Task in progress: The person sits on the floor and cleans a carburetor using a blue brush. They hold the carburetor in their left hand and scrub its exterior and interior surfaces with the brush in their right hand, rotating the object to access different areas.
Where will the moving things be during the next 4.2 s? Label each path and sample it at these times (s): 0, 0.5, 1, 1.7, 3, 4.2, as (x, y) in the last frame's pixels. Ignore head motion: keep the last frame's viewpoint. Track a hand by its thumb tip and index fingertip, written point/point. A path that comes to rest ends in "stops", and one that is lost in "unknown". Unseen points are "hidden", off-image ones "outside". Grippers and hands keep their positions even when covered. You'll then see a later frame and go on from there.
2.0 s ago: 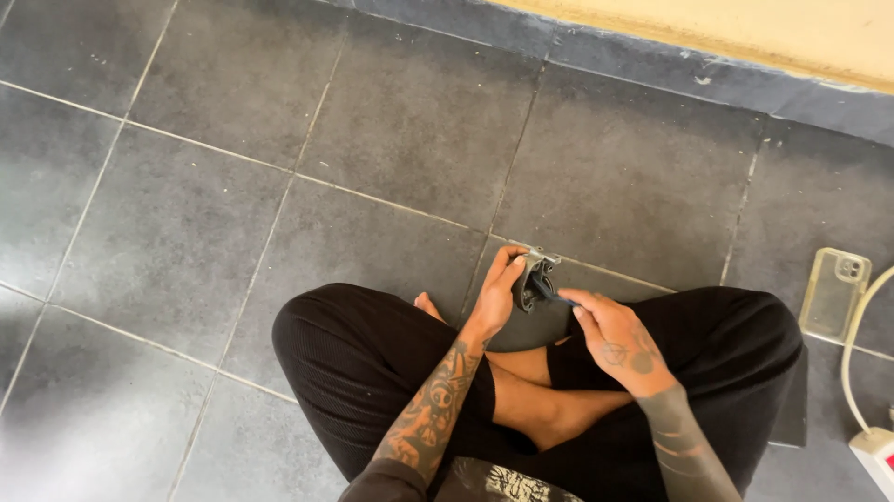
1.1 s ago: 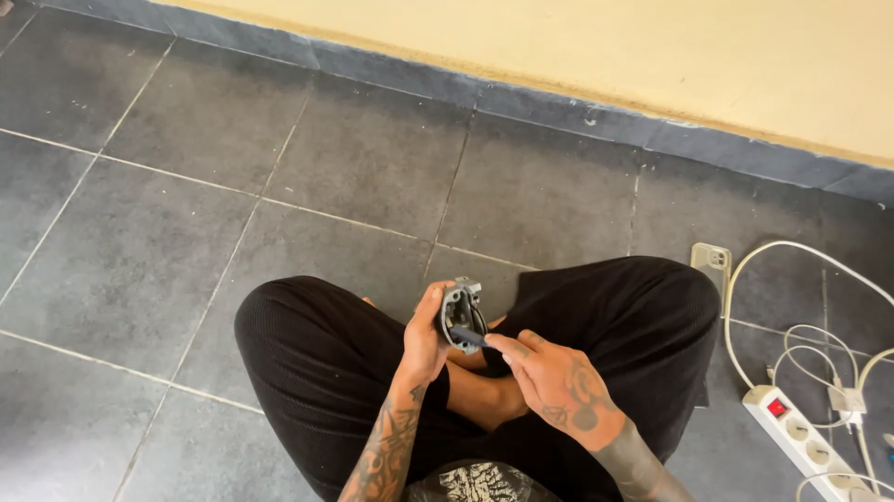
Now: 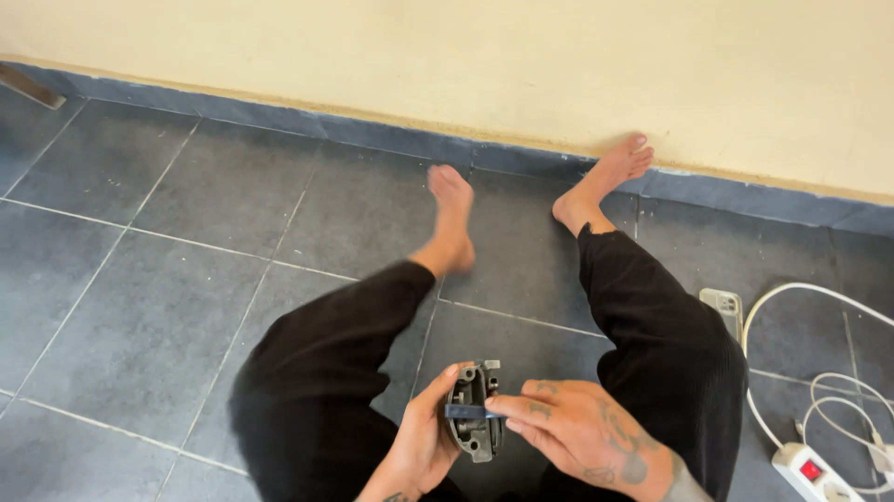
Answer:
gray metal carburetor: (475, 409) (502, 271) (565, 138) (542, 182) (552, 212) (550, 198)
blue cleaning brush: (496, 411) (597, 238) (662, 76) (583, 185) (586, 177) (581, 176)
left hand: (457, 366)/(482, 375) (498, 220)/(514, 244) (561, 91)/(598, 125) (530, 144)/(547, 151) (548, 174)/(560, 190) (533, 165)/(555, 169)
right hand: (511, 420)/(488, 400) (608, 250)/(599, 227) (670, 77)/(670, 104) (588, 179)/(591, 191) (579, 185)/(586, 179) (571, 179)/(578, 177)

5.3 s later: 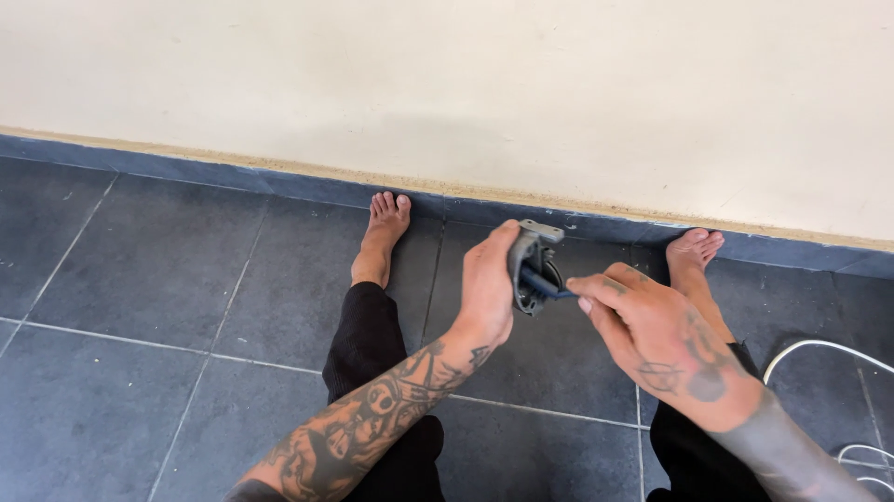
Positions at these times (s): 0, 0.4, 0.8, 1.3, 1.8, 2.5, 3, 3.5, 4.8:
gray metal carburetor: (532, 266) (516, 273) (524, 296) (525, 302) (519, 298) (524, 286) (538, 291) (535, 294) (533, 301)
blue cleaning brush: (573, 293) (631, 277) (603, 310) (563, 371) (565, 359) (643, 284) stops
left hand: (512, 222)/(524, 254) (495, 222)/(532, 241) (507, 237)/(557, 281) (504, 245)/(550, 285) (504, 243)/(549, 278) (510, 237)/(554, 263) (523, 243)/(560, 271) (528, 244)/(565, 271) (525, 245)/(577, 260)
right hand: (590, 302)/(569, 283) (627, 290)/(617, 266) (559, 355)/(582, 293) (528, 370)/(553, 326) (526, 362)/(555, 320) (631, 292)/(642, 280) (609, 289)/(630, 283) (621, 289)/(641, 283) (615, 285)/(636, 279)

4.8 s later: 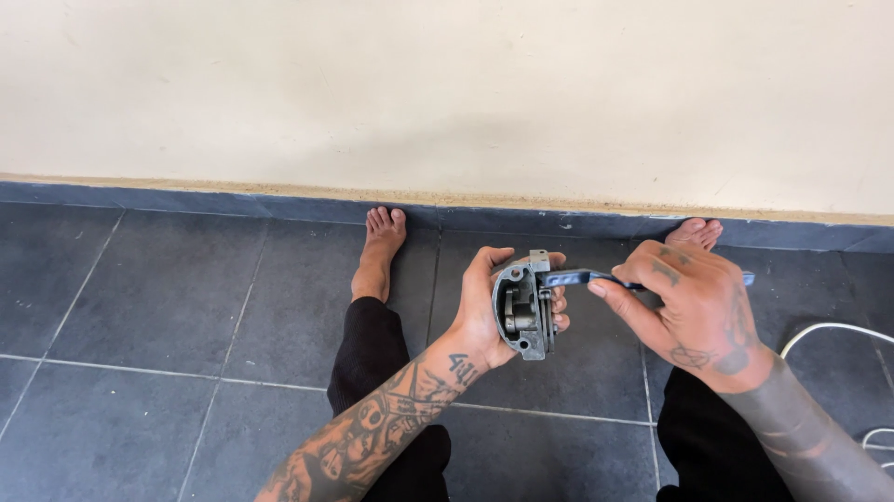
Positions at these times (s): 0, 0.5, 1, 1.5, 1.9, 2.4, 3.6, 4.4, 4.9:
blue cleaning brush: (623, 282) (619, 283) (622, 283) (632, 255) (631, 267) (635, 253) (623, 271) (627, 279) (616, 288)
left hand: (512, 250)/(564, 261) (512, 248)/(563, 264) (511, 252)/(558, 275) (507, 254)/(556, 275) (503, 250)/(558, 267) (501, 256)/(560, 268) (522, 253)/(567, 281) (526, 250)/(554, 279) (508, 248)/(530, 274)
right hand: (601, 284)/(622, 277) (599, 285)/(624, 278) (595, 285)/(620, 284) (607, 267)/(631, 260) (604, 271)/(632, 261) (608, 265)/(631, 255) (605, 279)/(624, 275) (615, 284)/(636, 273) (599, 295)/(611, 291)

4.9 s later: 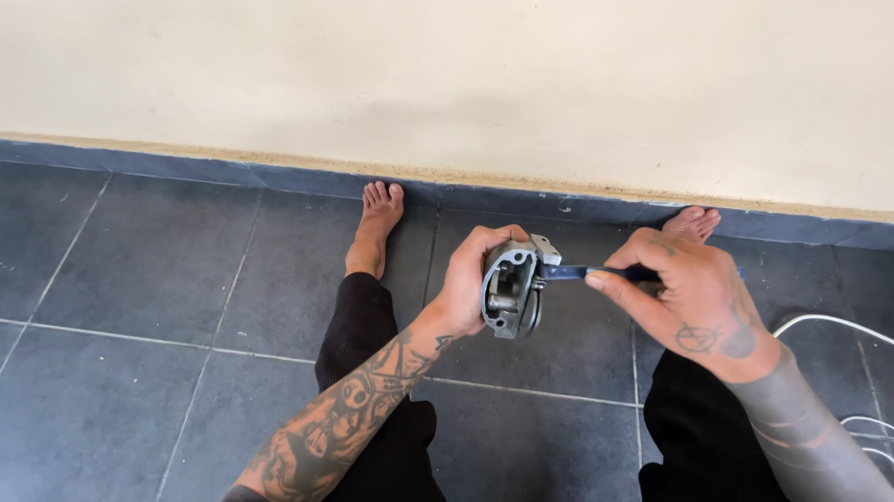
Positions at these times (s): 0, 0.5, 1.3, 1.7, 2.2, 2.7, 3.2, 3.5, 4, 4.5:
gray metal carburetor: (517, 286) (527, 286) (523, 282) (522, 274) (531, 263) (521, 262) (493, 247) (488, 248) (478, 244) (491, 246)
blue cleaning brush: (615, 273) (621, 278) (612, 288) (606, 306) (585, 291) (565, 294) (549, 270) (538, 273) (528, 283) (509, 282)
left hand: (507, 230)/(528, 257) (517, 231)/(528, 263) (504, 226)/(525, 246) (508, 225)/(516, 256) (516, 223)/(519, 254) (506, 220)/(512, 248) (463, 210)/(479, 229) (453, 214)/(464, 233) (434, 209)/(461, 227) (451, 220)/(470, 229)
right hand: (597, 279)/(609, 276) (600, 291)/(611, 289) (591, 297)/(604, 294) (586, 311)/(606, 310) (581, 304)/(571, 284) (577, 309)/(554, 290) (569, 295)/(542, 250) (558, 295)/(526, 260) (555, 307)/(523, 266) (547, 307)/(515, 269)

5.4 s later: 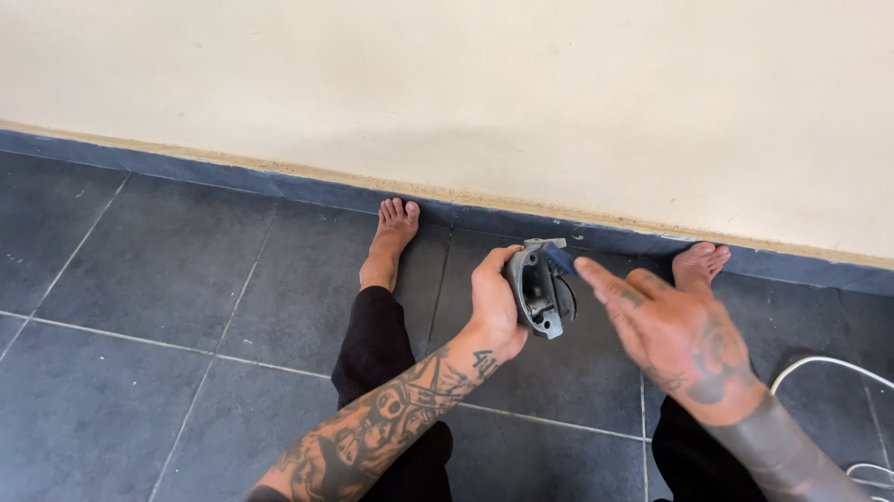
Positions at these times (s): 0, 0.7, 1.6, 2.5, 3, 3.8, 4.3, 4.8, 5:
gray metal carburetor: (539, 287) (541, 310) (550, 319) (562, 332) (555, 324) (559, 327) (556, 327) (546, 315) (546, 318)
blue cleaning brush: (574, 266) (626, 297) (665, 287) (654, 316) (658, 307) (656, 295) (652, 308) (655, 326) (650, 330)
left hand: (512, 249)/(528, 262) (538, 255)/(559, 276) (547, 281)/(549, 297) (556, 293)/(561, 316) (546, 284)/(553, 309) (551, 288)/(559, 313) (547, 282)/(557, 309) (542, 273)/(552, 300) (541, 271)/(553, 299)
right hand: (612, 306)/(583, 262) (632, 306)/(626, 279) (657, 295)/(646, 288) (647, 318)/(635, 310) (652, 318)/(641, 307) (649, 310)/(636, 297) (651, 323)/(641, 307) (645, 333)/(645, 320) (648, 334)/(644, 322)

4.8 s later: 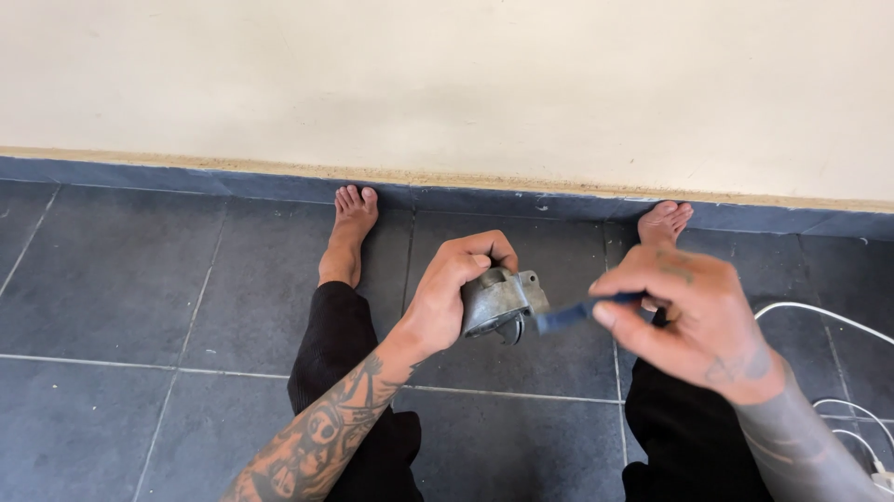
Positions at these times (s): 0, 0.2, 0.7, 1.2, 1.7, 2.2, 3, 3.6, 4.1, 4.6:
gray metal carburetor: (497, 301) (498, 304) (496, 301) (493, 295) (495, 297) (495, 305) (483, 319) (487, 306) (506, 285) (488, 276)
blue cleaning brush: (609, 301) (604, 306) (606, 287) (589, 263) (585, 275) (591, 288) (586, 277) (586, 274) (579, 265) (595, 251)
left hand: (488, 257)/(504, 284) (487, 255)/(505, 282) (481, 245)/(510, 276) (477, 237)/(499, 258) (481, 236)/(517, 255) (476, 240)/(515, 263) (475, 240)/(504, 283) (469, 231)/(511, 269) (488, 239)/(520, 243) (470, 226)/(507, 246)
right hand: (599, 309)/(599, 295) (602, 310)/(598, 298) (610, 292)/(602, 275) (584, 271)/(582, 252) (581, 281)/(576, 269) (586, 293)/(580, 285) (587, 286)/(583, 273) (577, 286)/(568, 279) (567, 276)/(554, 256) (593, 259)/(575, 243)

